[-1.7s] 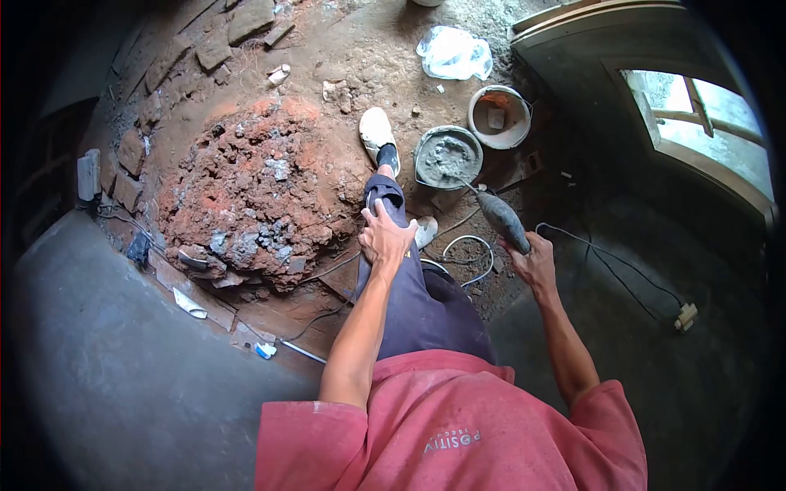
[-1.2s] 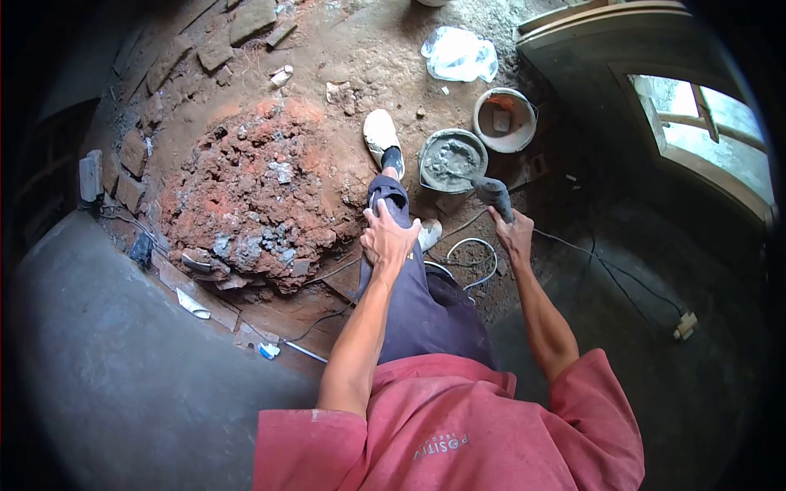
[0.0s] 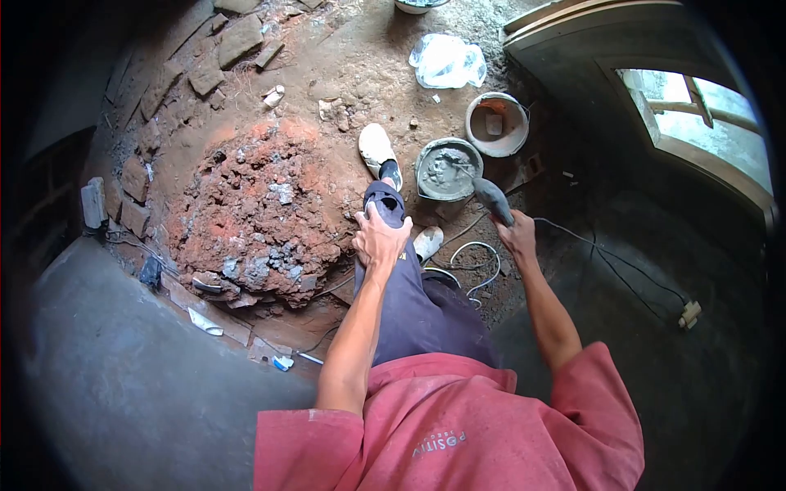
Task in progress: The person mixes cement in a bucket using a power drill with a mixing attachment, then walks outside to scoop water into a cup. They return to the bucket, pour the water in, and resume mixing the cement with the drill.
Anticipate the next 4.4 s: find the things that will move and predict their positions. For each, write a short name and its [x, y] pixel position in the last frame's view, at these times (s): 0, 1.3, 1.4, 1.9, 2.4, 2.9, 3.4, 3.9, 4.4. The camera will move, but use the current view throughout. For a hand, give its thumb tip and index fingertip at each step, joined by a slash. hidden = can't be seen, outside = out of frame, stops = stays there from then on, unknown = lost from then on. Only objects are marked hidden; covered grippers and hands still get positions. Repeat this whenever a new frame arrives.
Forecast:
gray power drill with mixing attachment: [491, 198] [494, 190] [479, 182] [484, 187] [457, 186] [478, 204] [460, 191] [474, 212] [495, 210]
left hand: [406, 218]/[369, 199] [406, 217]/[367, 200] [404, 218]/[366, 201] [472, 260]/[470, 225] [502, 259]/[505, 240] [488, 268]/[493, 260] [471, 288]/[472, 284] [470, 286]/[466, 284] [480, 277]/[474, 277]
right hand: [494, 215]/[503, 211] [493, 206]/[506, 211] [479, 199]/[492, 201] [485, 206]/[498, 214] [455, 197]/[468, 204] [479, 222]/[491, 231] [461, 208]/[472, 212] [478, 228]/[487, 228] [496, 229]/[506, 233]

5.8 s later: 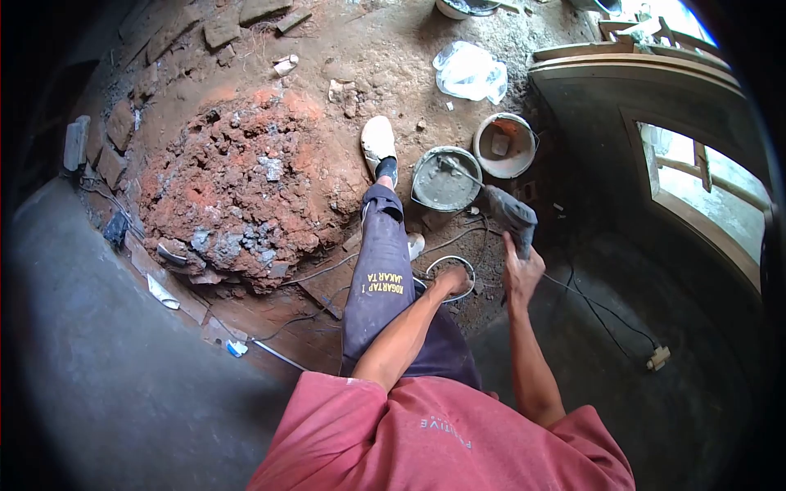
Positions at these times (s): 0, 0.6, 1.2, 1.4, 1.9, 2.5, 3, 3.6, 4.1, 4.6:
gray power drill with mixing attachment: [511, 214] [486, 195] [492, 224] [485, 193] [502, 216] [478, 204] [486, 195] [462, 201] [476, 216] [476, 195]
left hand: [465, 283]/[460, 282] [465, 276]/[458, 277] [476, 282]/[470, 282] [471, 279]/[464, 279] [481, 287]/[477, 287] [473, 279]/[467, 280] [475, 281]/[471, 283] [475, 285]/[470, 280] [487, 278]/[485, 273] [492, 273]/[492, 277]
right hand: [506, 230]/[508, 240] [483, 212]/[491, 216] [490, 245]/[500, 246] [481, 210]/[492, 218] [502, 233]/[511, 238] [479, 221]/[487, 223] [484, 215]/[491, 222] [469, 225]/[472, 212] [494, 244]/[493, 222] [490, 220]/[494, 216]

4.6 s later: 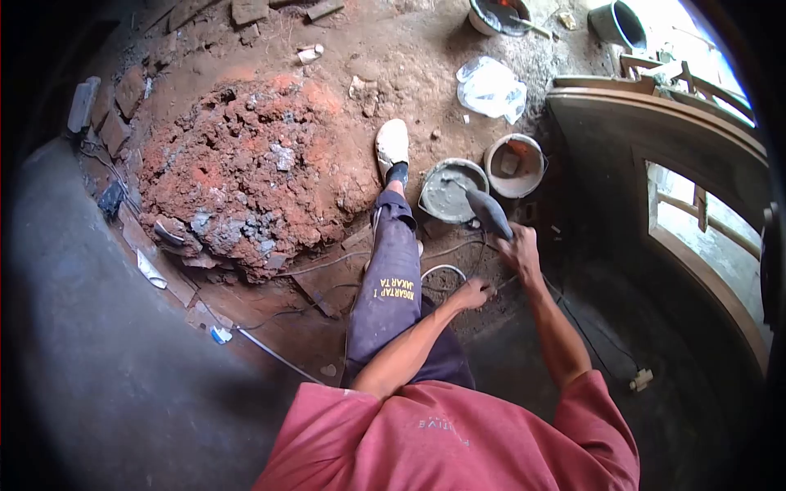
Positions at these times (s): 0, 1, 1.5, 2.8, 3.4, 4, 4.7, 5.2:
gray power drill with mixing attachment: [489, 212] [490, 240] [496, 234] [461, 208] [507, 244] [503, 237] [515, 251] [502, 222]
right hand: [500, 239]/[503, 235] [504, 265]/[505, 248] [505, 261]/[508, 256] [475, 229]/[480, 224] [514, 267]/[517, 266] [510, 262]/[512, 257] [523, 277]/[524, 272] [509, 245]/[511, 242]

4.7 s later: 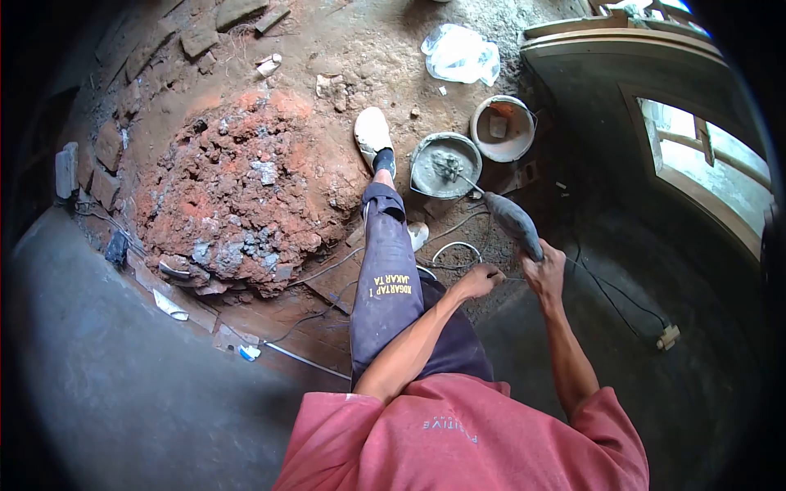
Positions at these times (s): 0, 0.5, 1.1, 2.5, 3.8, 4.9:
gray power drill with mixing attachment: [512, 220] [495, 191] [502, 212] [486, 220] [478, 196] [475, 203]
left hand: [502, 273]/[501, 275] [497, 271]/[496, 275] [500, 276]/[497, 278] [487, 261]/[489, 264] [497, 213]/[489, 219] [497, 219]/[492, 227]
right hand: [525, 247]/[526, 241] [506, 214]/[508, 210] [515, 238]/[516, 226] [500, 249]/[498, 233] [477, 215]/[491, 219] [492, 226]/[502, 221]

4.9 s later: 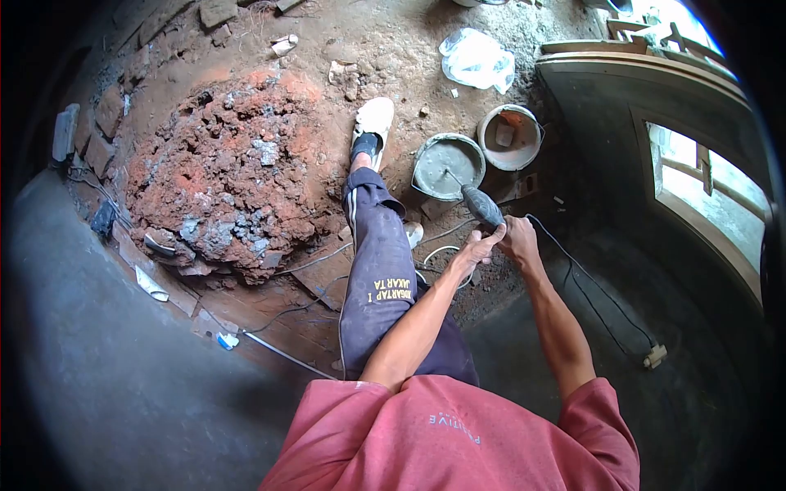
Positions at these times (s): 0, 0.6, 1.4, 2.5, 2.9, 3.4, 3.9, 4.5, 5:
gray power drill with mixing attachment: [481, 206] [481, 209] [495, 225] [502, 221] [491, 205] [488, 200] [476, 184] [479, 179] [491, 190]
left hand: [504, 223]/[496, 232] [504, 226]/[498, 236] [521, 256]/[502, 250] [526, 254]/[507, 246] [512, 234]/[502, 236] [510, 226]/[501, 230] [504, 208]/[493, 213] [493, 201]/[482, 215] [506, 219]/[498, 233]
right hand: [496, 231]/[505, 227] [496, 233]/[505, 227] [497, 250]/[505, 249] [503, 245]/[507, 242] [494, 228]/[499, 228] [493, 225]/[499, 225] [481, 209]/[494, 213] [477, 195]/[483, 210] [494, 213]/[499, 219]

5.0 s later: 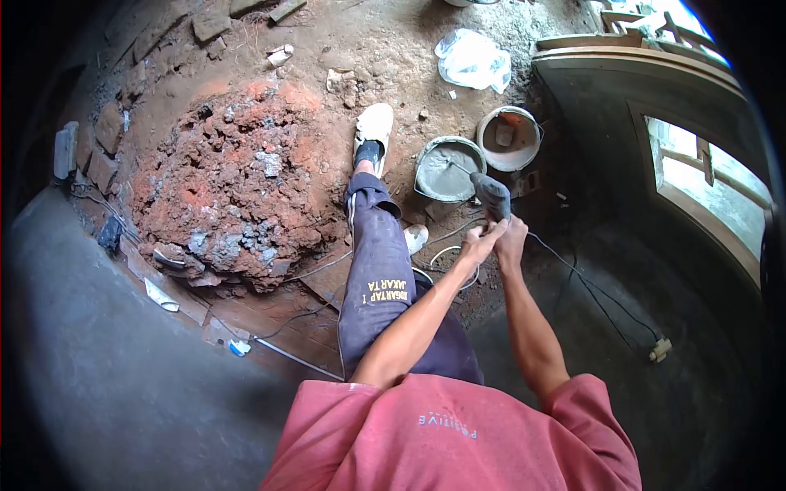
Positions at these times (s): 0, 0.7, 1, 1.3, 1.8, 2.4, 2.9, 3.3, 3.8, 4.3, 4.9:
gray power drill with mixing attachment: [491, 194] [496, 209] [516, 243] [500, 216] [487, 217] [496, 210] [468, 196] [507, 206] [537, 218] [531, 213] [537, 232]
left hand: [507, 222]/[500, 236] [484, 237]/[488, 270] [488, 245]/[501, 278] [482, 242]/[492, 277] [467, 238]/[488, 263] [459, 231]/[485, 246] [457, 231]/[482, 256] [472, 235]/[494, 254] [474, 229]/[495, 243] [466, 232]/[488, 247] [477, 235]/[493, 250]
right hand: [495, 216]/[500, 221] [498, 232]/[507, 236] [513, 261]/[519, 261] [503, 240]/[511, 245] [492, 241]/[499, 241] [498, 232]/[507, 238] [482, 215]/[488, 216] [513, 223]/[519, 224] [528, 239]/[529, 251] [525, 229]/[525, 239] [535, 253]/[539, 257]

